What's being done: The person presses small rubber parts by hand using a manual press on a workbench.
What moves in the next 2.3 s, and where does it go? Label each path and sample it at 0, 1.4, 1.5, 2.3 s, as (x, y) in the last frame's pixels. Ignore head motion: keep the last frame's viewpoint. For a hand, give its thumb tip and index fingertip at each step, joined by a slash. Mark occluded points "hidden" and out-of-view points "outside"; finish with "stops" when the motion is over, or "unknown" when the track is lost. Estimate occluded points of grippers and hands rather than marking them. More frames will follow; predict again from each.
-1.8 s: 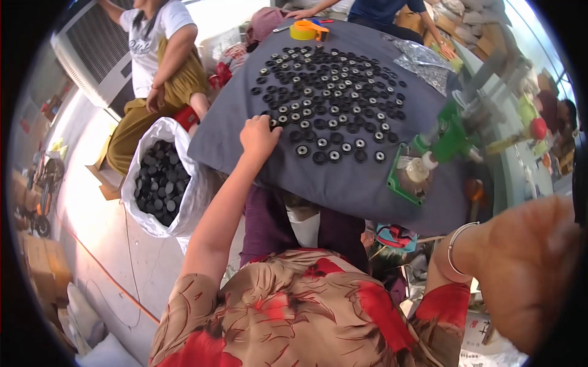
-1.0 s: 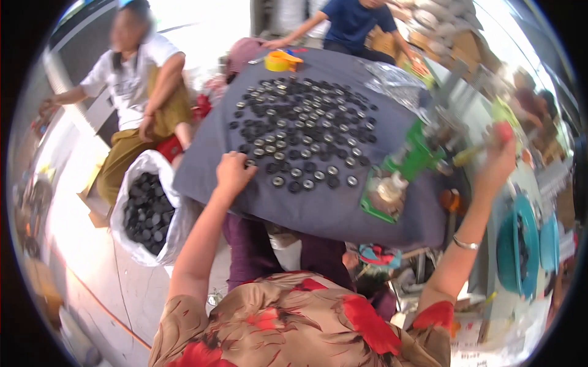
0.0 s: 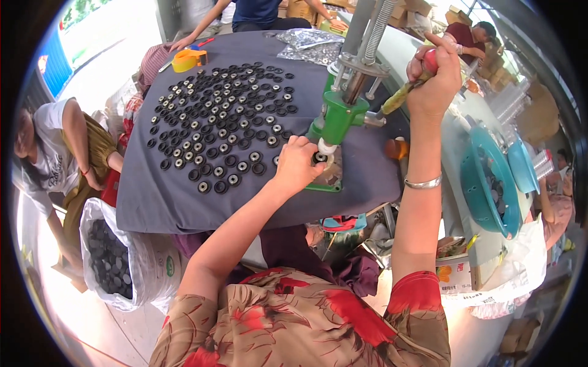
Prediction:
press lever with red knob: (404, 93) (404, 106) (403, 102) (400, 93)
black round rubber part: (320, 158) hidden hidden (285, 135)
left hand: (319, 164)/(315, 150) (314, 162)/(311, 139) (311, 160)/(309, 139) (284, 142)/(287, 133)
right hand: (441, 48)/(426, 35) (454, 88)/(432, 80) (455, 68)/(433, 62) (453, 43)/(432, 42)

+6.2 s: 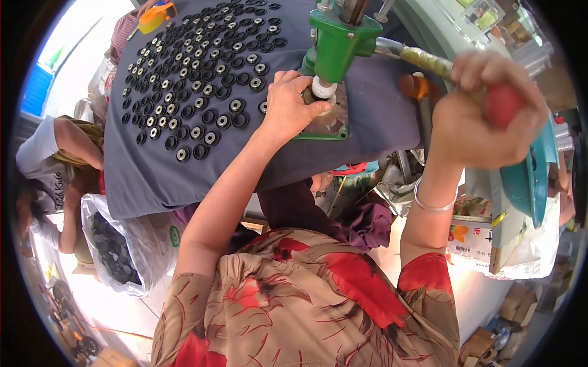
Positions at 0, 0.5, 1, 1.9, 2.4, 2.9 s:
press lever with red knob: (439, 66) (415, 97) (407, 105) (417, 101) (438, 23) (429, 6)
black round rubber part: hidden hidden hidden hidden (269, 108) (188, 149)
left hand: (326, 106)/(317, 86) (328, 107)/(320, 84) (330, 111)/(323, 85) (328, 106)/(322, 80) (264, 119)/(270, 100) (173, 163)/(194, 139)
right hand: (536, 126)/(511, 74) (468, 205)/(453, 166) (430, 195)/(416, 171) (461, 183)/(441, 156) unknown

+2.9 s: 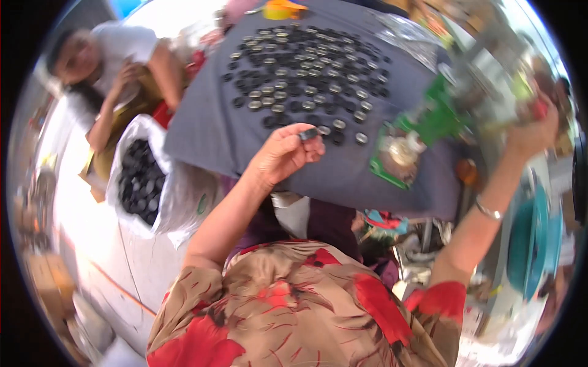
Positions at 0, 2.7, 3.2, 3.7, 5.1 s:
press lever with red knob: (505, 121) (510, 135) hidden hidden (506, 133)
black round rubber part: (310, 134) (281, 135) (285, 137) hidden (404, 152)
left hand: (293, 136)/(316, 130) (280, 142)/(284, 127) (281, 143)/(286, 130) (287, 148)/(289, 134) (399, 162)/(411, 126)
right hand: (535, 108)/(539, 95) (556, 116)/(544, 102) unknown

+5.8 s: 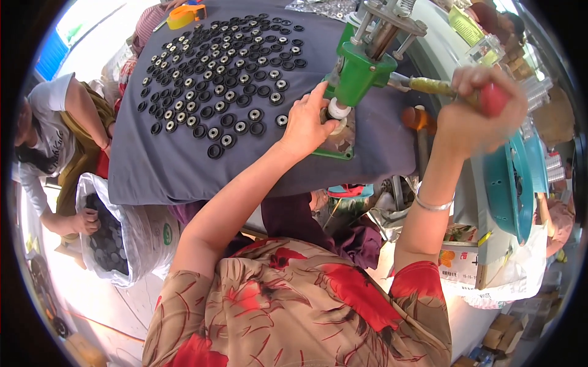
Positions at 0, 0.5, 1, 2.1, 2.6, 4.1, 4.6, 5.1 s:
press lever with red knob: (436, 87) (403, 132) (436, 88) (445, 64) (444, 59) hidden (442, 63) (440, 62)
black rubber part with metal washer: (171, 126) (171, 126) (171, 126) (171, 126) (171, 126) (171, 126) (171, 126) (173, 143)
left hand: (334, 125)/(325, 83) (334, 126)/(323, 78) (332, 127)/(320, 81) (122, 200)/(112, 190) (154, 150)/(151, 138) (153, 124)/(152, 127) (156, 148)/(153, 138) (181, 148)/(176, 136)
right hand: (511, 94)/(492, 73) (416, 205)/(409, 186) (508, 92)/(479, 74) (478, 22)/(474, 19) (480, 25)/(474, 15) unknown

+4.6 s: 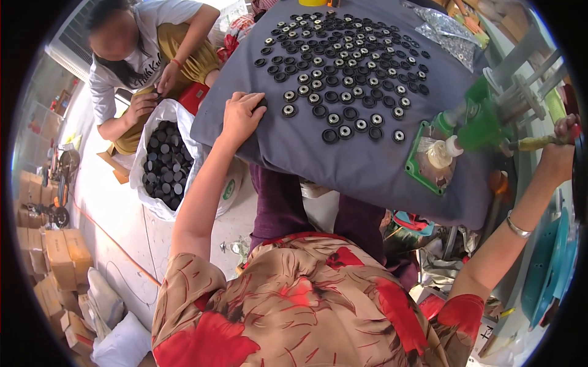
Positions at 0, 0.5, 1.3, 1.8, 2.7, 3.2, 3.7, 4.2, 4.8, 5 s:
press lever with red knob: (537, 142) (537, 142) (538, 141) (525, 176) (537, 141) (538, 149) (538, 141) (536, 139) (534, 144) (539, 136)
black rubber part with metal washer: (288, 110) (289, 110) (446, 151) hidden hidden (441, 153) stops
left hand: (262, 107)/(262, 96) (290, 118)/(289, 105) (433, 156)/(448, 121) (434, 157)/(439, 112) (433, 156)/(439, 112) (411, 149)/(420, 112) (213, 126)/(208, 113) (244, 108)/(243, 92) (273, 112)/(272, 103) (273, 111)/(272, 102)

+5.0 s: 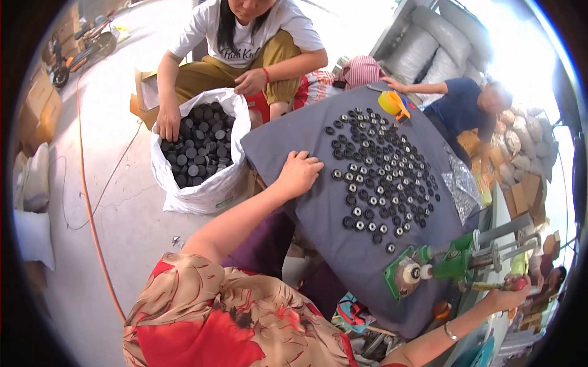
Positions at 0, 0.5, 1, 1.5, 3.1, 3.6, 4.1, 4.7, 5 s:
plain black rubber disc: (319, 168) (319, 168) (319, 168) hidden hidden hidden (363, 206) (392, 246) (403, 262)
left hand: (316, 175)/(320, 168) (328, 150)/(320, 141) (315, 163)/(308, 160) (314, 174)/(318, 164) (310, 178)/(317, 170) (310, 178)/(316, 169) (355, 212)/(366, 199) (408, 273)/(421, 258) (399, 269)/(408, 257)

